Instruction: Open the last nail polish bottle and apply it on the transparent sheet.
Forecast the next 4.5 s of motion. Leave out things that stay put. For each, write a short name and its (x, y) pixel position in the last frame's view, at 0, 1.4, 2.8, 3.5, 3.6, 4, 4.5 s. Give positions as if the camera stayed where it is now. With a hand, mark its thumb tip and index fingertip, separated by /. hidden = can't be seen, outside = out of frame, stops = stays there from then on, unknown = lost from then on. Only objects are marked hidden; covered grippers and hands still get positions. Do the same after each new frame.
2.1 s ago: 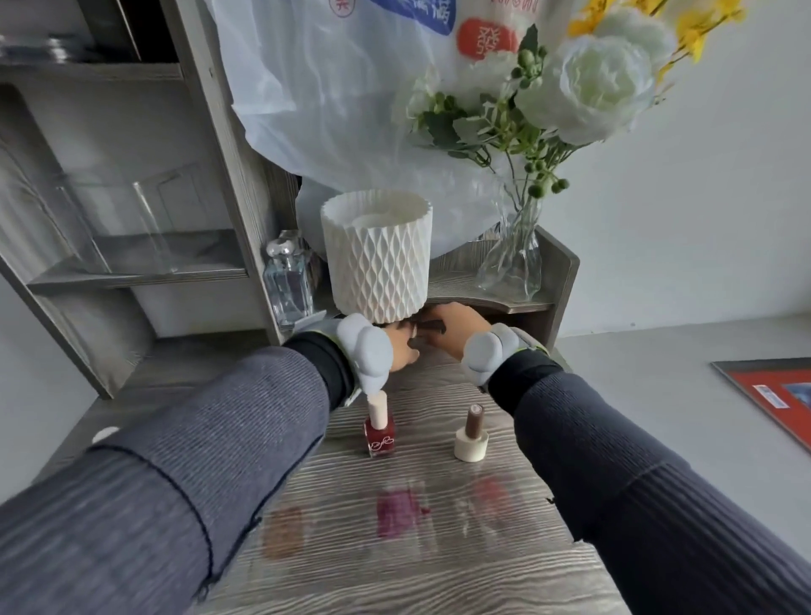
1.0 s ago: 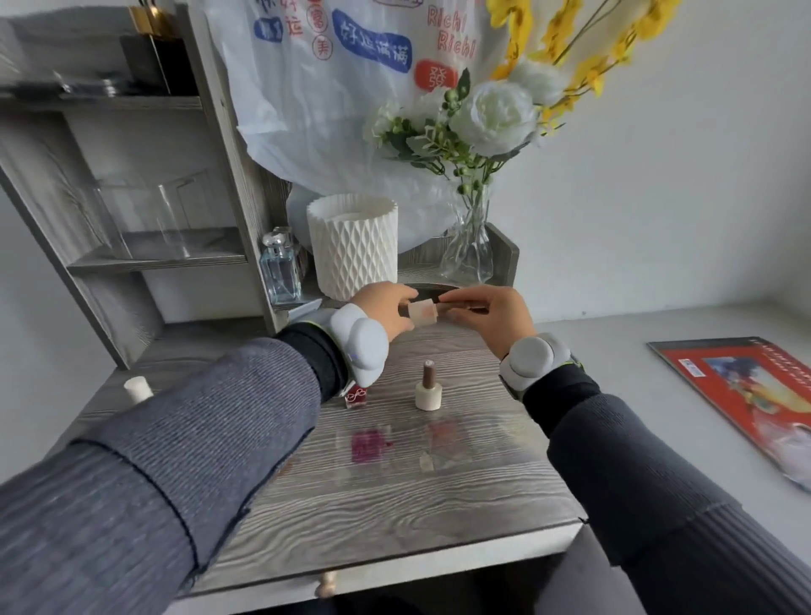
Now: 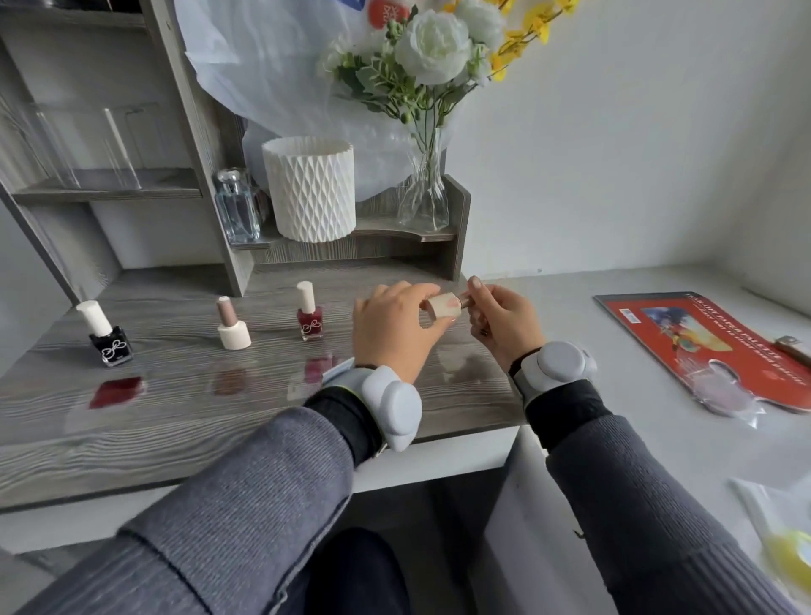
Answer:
cream nail polish bottle with orange neck: (444, 307) (427, 315) hidden hidden hidden hidden (460, 316)
brown nail polish cap with brush: (466, 299) (451, 300) (449, 312) (448, 306) (448, 303) (472, 284) (481, 286)
left hand: (453, 306)/(438, 284) (434, 326)/(417, 304) (446, 331)/(424, 324) (438, 327)/(418, 323) (438, 326)/(417, 321) (462, 306)/(444, 297) (471, 316)/(455, 306)
right hand: (471, 280)/(462, 304) (465, 289)/(456, 308) (457, 307)/(441, 298) (444, 303)/(451, 285) (447, 302)/(458, 275) (469, 287)/(475, 294) (479, 284)/(486, 285)

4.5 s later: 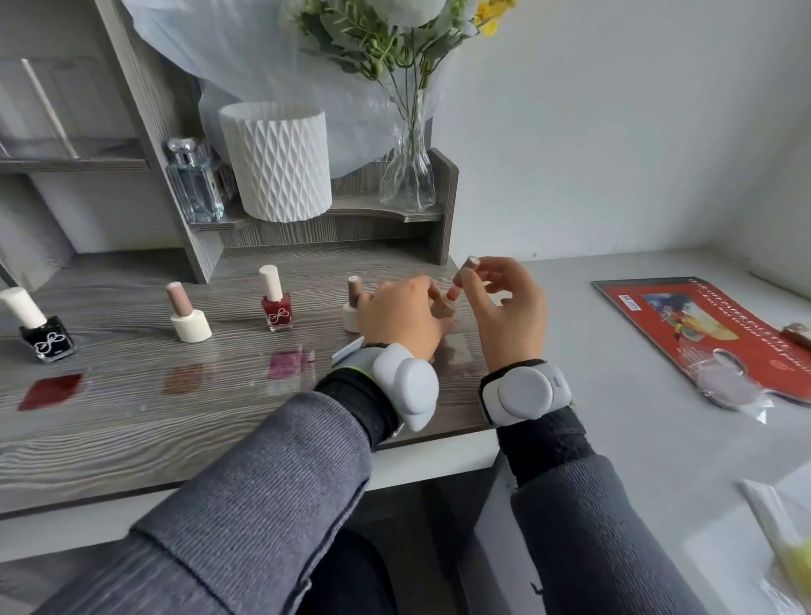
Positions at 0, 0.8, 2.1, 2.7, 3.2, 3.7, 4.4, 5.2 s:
brown nail polish cap with brush: (465, 271) (481, 277) (461, 324) (470, 321) (448, 337) (449, 338) (459, 322) (460, 336)
left hand: (456, 306)/(438, 294) (432, 313)/(422, 318) (443, 358)/(429, 347) stops
right hand: (464, 269)/(471, 271) (485, 270)/(501, 276) (453, 314)/(464, 318) (462, 307)/(477, 316) (448, 320)/(442, 319) (448, 323)/(440, 323) (457, 311)/(456, 313) (458, 320)/(454, 324)

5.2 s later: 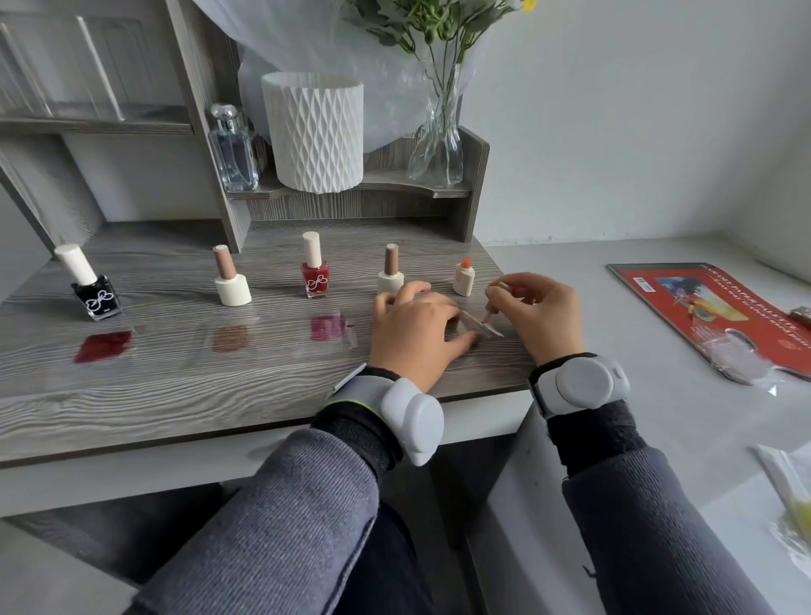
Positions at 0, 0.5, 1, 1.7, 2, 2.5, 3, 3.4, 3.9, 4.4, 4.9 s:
brown nail polish cap with brush: (494, 304) (506, 258) (484, 234) (469, 252) (476, 232) (500, 280) (500, 294) (492, 297) (497, 297) (503, 293) (504, 300)
right hand: (492, 289)/(489, 292) (500, 242)/(515, 253) (478, 219)/(490, 228) (460, 243)/(465, 261) (471, 225)/(472, 236) (494, 264)/(500, 280) (489, 282)/(502, 295) (482, 290)/(495, 299) (487, 290)/(501, 300) (496, 286)/(509, 296) (500, 293)/(500, 296)

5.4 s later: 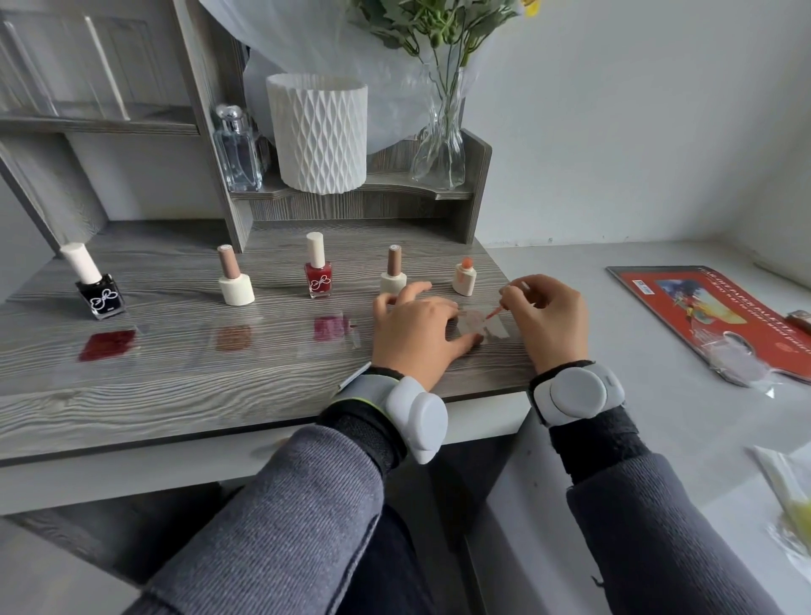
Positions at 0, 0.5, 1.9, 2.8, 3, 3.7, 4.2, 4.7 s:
brown nail polish cap with brush: (509, 302) (507, 304) (493, 306) (488, 307) (482, 301) (487, 304) (494, 307) (504, 306)
left hand: (483, 326)/(462, 305) (483, 325)/(462, 304) (483, 326)/(457, 314) (471, 318)/(456, 305) (468, 316)/(455, 306) (473, 323)/(454, 308) stops
right hand: (508, 290)/(504, 300) (505, 293)/(501, 302) (491, 297)/(488, 309) (486, 298)/(483, 305) (481, 295)/(477, 294) (486, 296)/(483, 305) (494, 298)/(491, 307) (503, 295)/(497, 301)

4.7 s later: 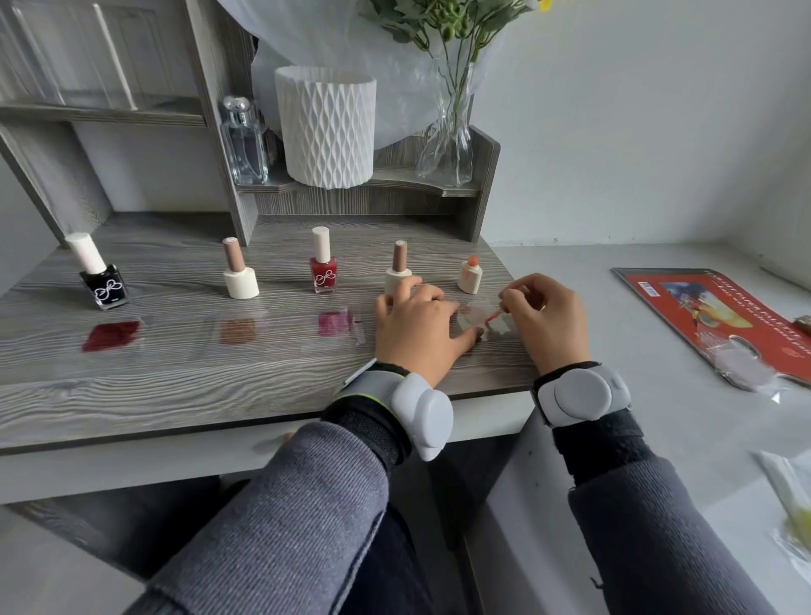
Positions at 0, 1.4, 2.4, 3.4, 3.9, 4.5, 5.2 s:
brown nail polish cap with brush: (509, 304) (508, 298) (491, 300) (504, 298) (505, 300) (493, 308) (514, 305)
right hand: (509, 294)/(502, 300) (508, 290)/(502, 294) (491, 294)/(487, 296) (503, 292)/(499, 297) (505, 294)/(498, 297) (490, 301)/(489, 309) (511, 298)/(505, 301)

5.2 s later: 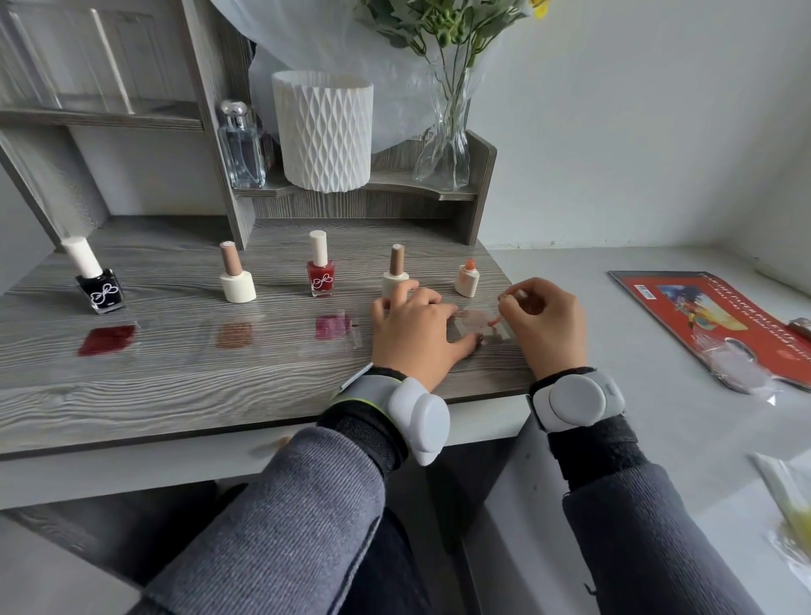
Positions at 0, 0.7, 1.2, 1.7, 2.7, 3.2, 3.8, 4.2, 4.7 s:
brown nail polish cap with brush: (511, 308) (498, 305) (493, 305) (486, 305) (501, 299) (503, 269) (498, 233) (500, 237) (505, 236)
left hand: (481, 328)/(457, 305) (479, 328)/(457, 305) (479, 326)/(457, 306) (479, 326)/(457, 306) (482, 328)/(458, 305) (479, 328)/(457, 291) (479, 303)/(472, 275) (482, 273)/(454, 251) (472, 274)/(466, 268)
right hand: (508, 301)/(502, 304) (497, 296)/(495, 305) (490, 295)/(488, 303) (483, 301)/(479, 297) (502, 291)/(497, 293) (503, 267)/(501, 265) (497, 231)/(496, 231) (505, 233)/(496, 220) (509, 230)/(501, 218)

